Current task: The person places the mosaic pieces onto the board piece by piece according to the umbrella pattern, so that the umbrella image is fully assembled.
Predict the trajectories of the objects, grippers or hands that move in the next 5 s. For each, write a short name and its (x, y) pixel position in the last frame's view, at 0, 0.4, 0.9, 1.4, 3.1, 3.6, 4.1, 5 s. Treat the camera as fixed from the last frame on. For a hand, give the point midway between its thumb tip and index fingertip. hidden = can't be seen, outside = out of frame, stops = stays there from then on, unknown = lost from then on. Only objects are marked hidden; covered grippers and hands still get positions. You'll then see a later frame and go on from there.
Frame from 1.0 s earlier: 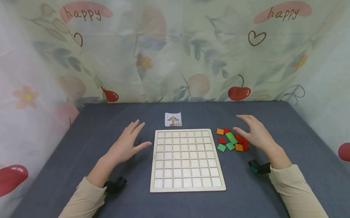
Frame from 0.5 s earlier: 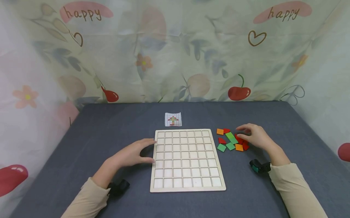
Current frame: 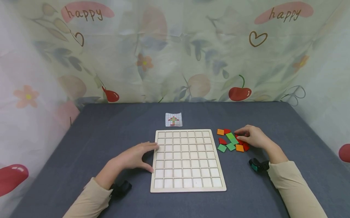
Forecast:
red triangle tile: (238, 137) (238, 135) (238, 133) (223, 132) (185, 141) stops
right hand: (233, 135) (234, 135) (234, 134) (219, 134) (184, 138) (184, 139) (184, 140) (212, 128)

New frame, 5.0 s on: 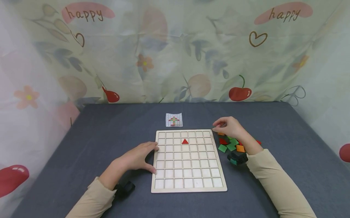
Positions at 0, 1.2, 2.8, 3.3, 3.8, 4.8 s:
red quarter-circle tile: hidden (227, 131) (207, 137) (200, 142) (195, 146) (193, 148)
right hand: (212, 128) (223, 131) (205, 137) (199, 142) (194, 145) (193, 146)

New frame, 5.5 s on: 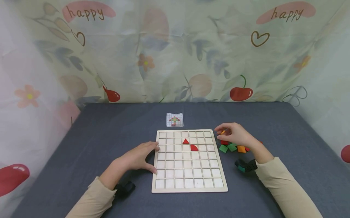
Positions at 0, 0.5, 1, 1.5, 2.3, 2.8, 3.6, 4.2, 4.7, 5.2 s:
red quarter-circle tile: (224, 142) (224, 142) (223, 141) (219, 139) (210, 144) (206, 149) (203, 155) stops
right hand: (215, 134) (221, 140) (221, 140) (216, 138) (207, 144) (203, 148) (201, 154) (201, 154) (211, 141) (228, 134)

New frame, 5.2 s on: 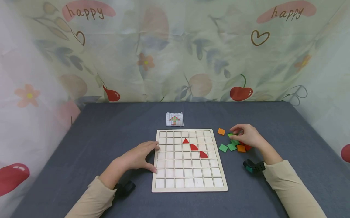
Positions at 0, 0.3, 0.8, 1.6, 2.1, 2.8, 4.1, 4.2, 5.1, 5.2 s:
lime green square tile: (231, 136) (232, 135) (231, 135) (218, 135) (206, 139) (193, 144) (186, 147) stops
right hand: (228, 134) (228, 134) (228, 133) (215, 134) (203, 140) (192, 144) (185, 147) (185, 147) (216, 140) (218, 142)

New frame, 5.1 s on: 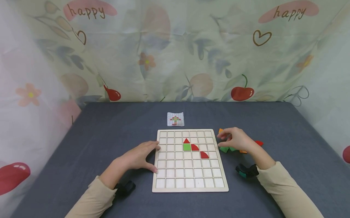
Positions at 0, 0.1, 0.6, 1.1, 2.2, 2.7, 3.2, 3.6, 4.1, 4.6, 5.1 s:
green square tile: (224, 149) (224, 149) (224, 148) (225, 146) (213, 146) (209, 148) (203, 151) (199, 153) (196, 154) stops
right hand: (217, 140) (219, 142) (220, 147) (220, 145) (210, 145) (206, 147) (202, 151) (197, 153) (195, 154) (195, 154) (201, 146)

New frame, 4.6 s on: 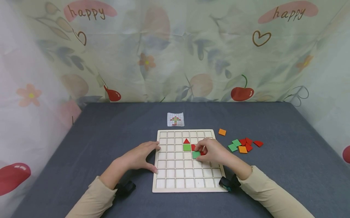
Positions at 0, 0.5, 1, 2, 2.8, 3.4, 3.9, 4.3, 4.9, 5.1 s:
orange square tile: (223, 132) (223, 132) (222, 131) (221, 132) (208, 139) (202, 144) (194, 149) (190, 153) (188, 155) (188, 155)
right hand: (195, 155) (201, 146) (220, 132) (221, 132) (209, 139) (202, 144) (195, 149) (191, 152) (189, 154) (189, 154)

